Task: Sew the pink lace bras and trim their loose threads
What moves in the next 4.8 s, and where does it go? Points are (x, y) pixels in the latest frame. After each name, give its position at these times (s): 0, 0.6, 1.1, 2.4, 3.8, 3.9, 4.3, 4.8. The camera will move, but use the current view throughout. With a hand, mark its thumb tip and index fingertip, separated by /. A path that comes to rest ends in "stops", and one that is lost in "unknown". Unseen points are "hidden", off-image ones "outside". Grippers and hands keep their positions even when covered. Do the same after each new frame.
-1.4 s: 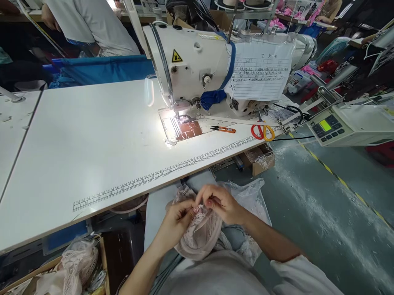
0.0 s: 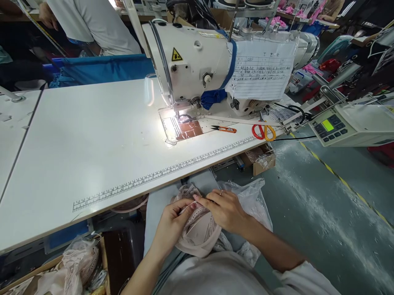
small brownish thread snips: hidden (232, 193) (215, 201) hidden hidden hidden hidden hidden
thin pink fabric strip: hidden hidden hidden hidden hidden hidden (206, 200) (203, 190)
left hand: (197, 203)/(201, 207) (199, 205)/(197, 221) (198, 203)/(195, 218) (196, 203)/(199, 204) (197, 203)/(196, 216) (197, 203)/(196, 217) (198, 205)/(192, 222) (199, 201)/(199, 206)
right hand: (206, 201)/(195, 196) (231, 174)/(225, 184) (201, 197)/(203, 202) (206, 200)/(195, 195) (201, 199)/(200, 203) (204, 196)/(202, 201) (213, 185)/(216, 192) (211, 201)/(196, 195)

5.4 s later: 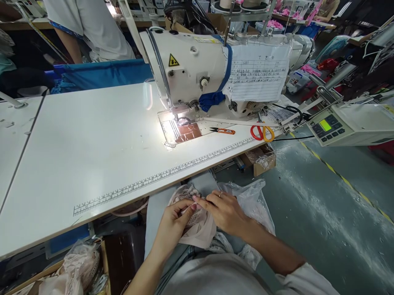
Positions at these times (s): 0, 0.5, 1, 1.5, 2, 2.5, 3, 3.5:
small brownish thread snips: hidden hidden (212, 202) hidden hidden hidden (218, 192) (219, 196)
left hand: (197, 203)/(201, 207) (204, 209)/(202, 221) (199, 205)/(194, 220) (198, 204)/(197, 217) (195, 209)/(196, 220) (194, 208)/(194, 220) (195, 209)/(194, 223) (180, 211)/(185, 214)
right hand: (206, 205)/(192, 197) (208, 199)/(196, 196) (198, 205)/(203, 205) (197, 207)/(202, 206) (217, 185)/(215, 191) (216, 180)/(217, 190) (206, 187)/(210, 197) (209, 198)/(205, 189)

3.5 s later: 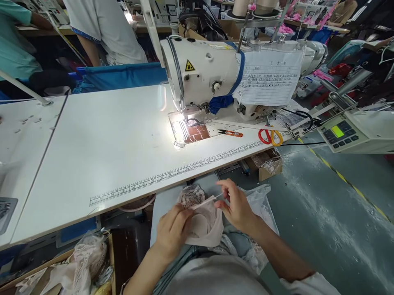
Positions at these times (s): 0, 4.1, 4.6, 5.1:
pink lace bra: (202, 221) (186, 220) stops
small brownish thread snips: (225, 197) (233, 198) (233, 209) (238, 143)
right hand: (216, 198)/(212, 189) (228, 176)/(218, 185) (226, 192)/(223, 197) (235, 148)/(231, 139)

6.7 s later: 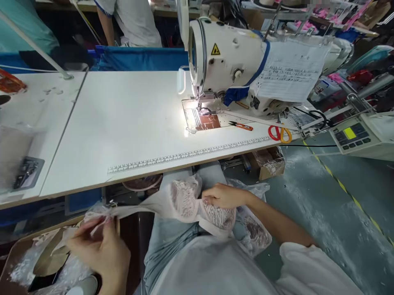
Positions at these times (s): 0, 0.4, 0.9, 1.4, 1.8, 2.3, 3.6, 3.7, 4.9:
pink lace bra: (196, 206) (203, 216) (204, 215) (202, 218) (203, 218) (204, 219) (203, 222) (202, 221) (201, 214)
left hand: (133, 213)/(154, 192) (207, 215)/(210, 206) (199, 207)/(193, 209) (202, 201)/(195, 209) (201, 198)/(197, 207) (199, 211)/(197, 208) (199, 201)/(191, 208) (199, 200)/(190, 209) (210, 204)/(201, 209)
right hand: (204, 202)/(213, 206) (208, 206)/(207, 213) (209, 200)/(214, 205) (199, 195)/(205, 198) (213, 178)/(210, 177) (211, 194)/(218, 201) (208, 203)/(210, 207) (208, 200)/(212, 207) (212, 188)/(218, 199)

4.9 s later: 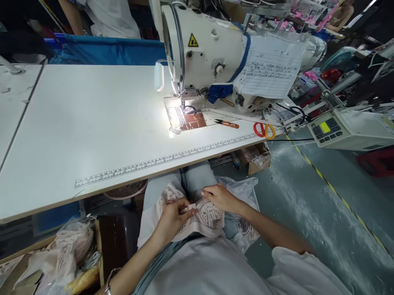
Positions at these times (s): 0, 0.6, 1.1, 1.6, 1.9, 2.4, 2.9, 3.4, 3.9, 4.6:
pink lace bra: (192, 216) (191, 205) (187, 203) (182, 209) (182, 211) (185, 210) (184, 212) stops
red and yellow scissors: (265, 129) (266, 129) (245, 175) (205, 203) (206, 203) (210, 205) (209, 208) (207, 208) (209, 212) (209, 214)
left hand: (200, 207)/(190, 213) (193, 205)/(190, 206) (189, 201)/(190, 202) (190, 203)/(191, 203) (192, 206)/(193, 205) (191, 206)/(191, 208) (189, 209)/(189, 211) (190, 209)/(188, 213) (189, 211)/(187, 214) (187, 213)/(186, 217)
right hand: (202, 190)/(208, 201) (265, 129)/(272, 124) (243, 174)/(243, 174) (203, 206)/(202, 202) (204, 206)/(204, 200) (211, 211)/(217, 203) (207, 219)/(212, 207) (208, 214)/(214, 209) (204, 227)/(213, 211) (203, 229)/(210, 212)

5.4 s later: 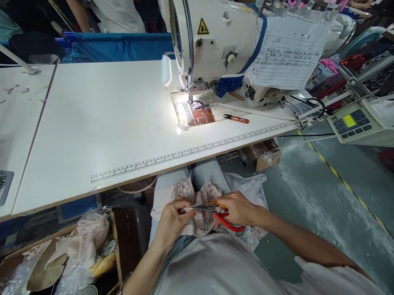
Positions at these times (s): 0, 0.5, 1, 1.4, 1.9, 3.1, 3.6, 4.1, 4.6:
pink lace bra: (193, 211) (194, 210) (194, 208) (195, 205) (198, 212) (198, 215) (201, 216) (203, 229) (204, 233)
red and yellow scissors: (218, 211) (218, 213) (227, 198) (266, 138) (250, 124) (247, 124) stops
left hand: (198, 209)/(197, 212) (199, 208)/(195, 214) (200, 204)/(197, 209) (199, 206)/(191, 215) (200, 208)/(190, 218) (187, 191)/(178, 204) (193, 195)/(181, 208) (195, 202)/(186, 216) (195, 202)/(186, 217)
right hand: (212, 219)/(222, 213) (215, 215)/(223, 217) (221, 197)/(229, 200) (269, 144)/(267, 140) (253, 126)/(251, 120) (203, 190)/(214, 196) (205, 192)/(211, 200) (207, 201)/(209, 212) (208, 204)/(212, 214)

